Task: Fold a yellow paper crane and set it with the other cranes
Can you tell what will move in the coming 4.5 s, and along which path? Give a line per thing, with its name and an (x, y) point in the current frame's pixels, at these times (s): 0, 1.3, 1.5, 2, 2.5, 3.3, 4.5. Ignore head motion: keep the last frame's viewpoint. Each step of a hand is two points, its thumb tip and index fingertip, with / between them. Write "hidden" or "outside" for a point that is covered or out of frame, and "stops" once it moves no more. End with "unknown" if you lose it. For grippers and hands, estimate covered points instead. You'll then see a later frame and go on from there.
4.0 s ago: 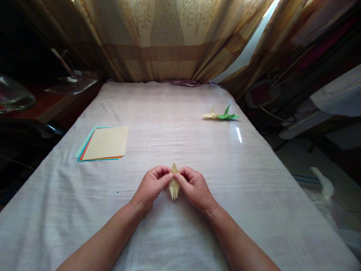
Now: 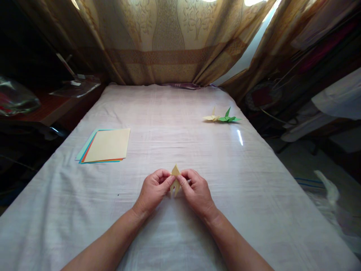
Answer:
yellow paper crane: (175, 181) (174, 175) (174, 179) (174, 181) (177, 182) (173, 184) (168, 191)
left hand: (178, 176)/(172, 180) (172, 180)/(176, 178) (172, 178)/(173, 178) (173, 179)/(174, 179) (174, 178)/(172, 179) (178, 180)/(176, 184) (177, 182)/(174, 189)

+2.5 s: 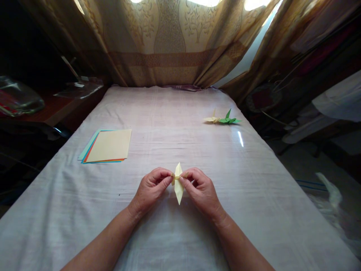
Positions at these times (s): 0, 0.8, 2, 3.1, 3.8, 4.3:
yellow paper crane: (178, 182) (173, 184) (169, 191) (170, 191) (168, 190) (167, 186)
left hand: (175, 178)/(173, 179) (179, 180)/(177, 184) (178, 182)/(175, 189) (180, 185)/(177, 192) (180, 181)/(174, 191) (177, 178)/(176, 185)
right hand: (181, 177)/(181, 182) (180, 177)/(176, 179) (178, 180)/(174, 181) (181, 183)/(178, 183) (182, 183)/(179, 184) (180, 182)/(173, 180)

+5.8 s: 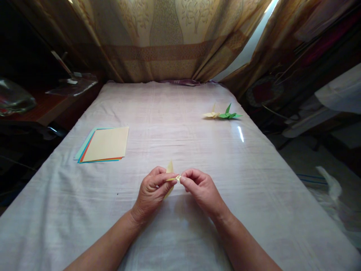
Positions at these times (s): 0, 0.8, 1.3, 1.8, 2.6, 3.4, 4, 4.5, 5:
yellow paper crane: (171, 180) (173, 181) (174, 181) (169, 182) (171, 179) (173, 186) (180, 179) (175, 181) (175, 181)
left hand: (176, 181)/(180, 176) (178, 182)/(182, 176) (179, 184)/(183, 182) (176, 176)/(174, 185) (177, 177)/(175, 187) (178, 179)/(179, 170) (169, 174)/(172, 176) (173, 178)/(174, 178) (173, 177)/(172, 176)
right hand: (179, 177)/(182, 184) (178, 178)/(184, 186) (179, 184)/(184, 189) (176, 181)/(175, 185) (179, 181)/(178, 190) (180, 178)/(179, 182) (185, 174)/(183, 177) (181, 177)/(179, 179) (180, 178)/(180, 176)

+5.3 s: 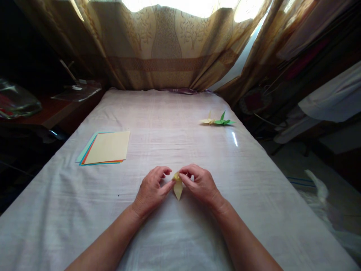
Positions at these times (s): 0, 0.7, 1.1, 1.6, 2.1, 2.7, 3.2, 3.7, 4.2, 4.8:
yellow paper crane: (178, 184) (183, 170) (182, 173) stops
left hand: (173, 180)/(172, 175) (177, 178)/(174, 176) (174, 176)/(171, 180) (170, 175)/(166, 180) (170, 174)/(166, 181) (170, 175)/(166, 180) (169, 174)/(165, 179) (170, 174)/(167, 180) (169, 174)/(167, 181) (171, 172)/(170, 175)
right hand: (182, 173)/(179, 176) (191, 163)/(188, 165) (191, 169)/(189, 172) (193, 170)/(190, 176) (195, 171)/(193, 177) (195, 171)/(194, 178) (196, 172)/(195, 179) (197, 169)/(200, 160) (187, 162)/(184, 166) (194, 164)/(193, 162)

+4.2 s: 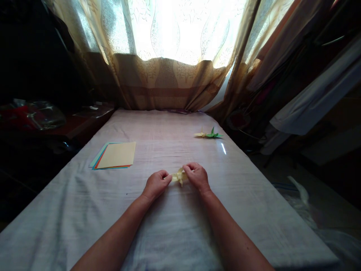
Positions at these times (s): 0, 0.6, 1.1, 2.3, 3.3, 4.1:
yellow paper crane: (180, 177) (180, 175) (178, 174) (212, 141) (213, 138) (191, 131)
left hand: (171, 176)/(169, 182) (172, 174)/(171, 178) (169, 175)/(169, 174) (164, 153)/(163, 154) stops
right hand: (185, 166)/(183, 170) (191, 168)/(190, 167) (190, 171)/(188, 173) (220, 138)/(221, 138) (217, 140)/(216, 142) (194, 131)/(194, 134)

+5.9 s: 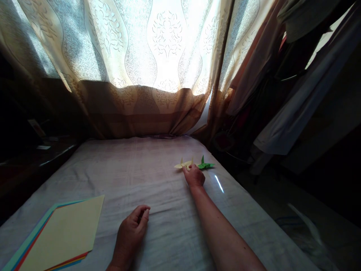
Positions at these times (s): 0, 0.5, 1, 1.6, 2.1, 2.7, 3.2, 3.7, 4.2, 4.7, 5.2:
right hand: (184, 168)/(188, 169) (196, 169)/(200, 167) (197, 168)/(197, 170) (191, 174)/(192, 173) (186, 167)/(185, 169) (186, 168)/(186, 171) (188, 169)/(188, 171) (191, 175)/(191, 176) (186, 170)/(187, 170) (184, 172)/(185, 175) (183, 169)/(184, 172)

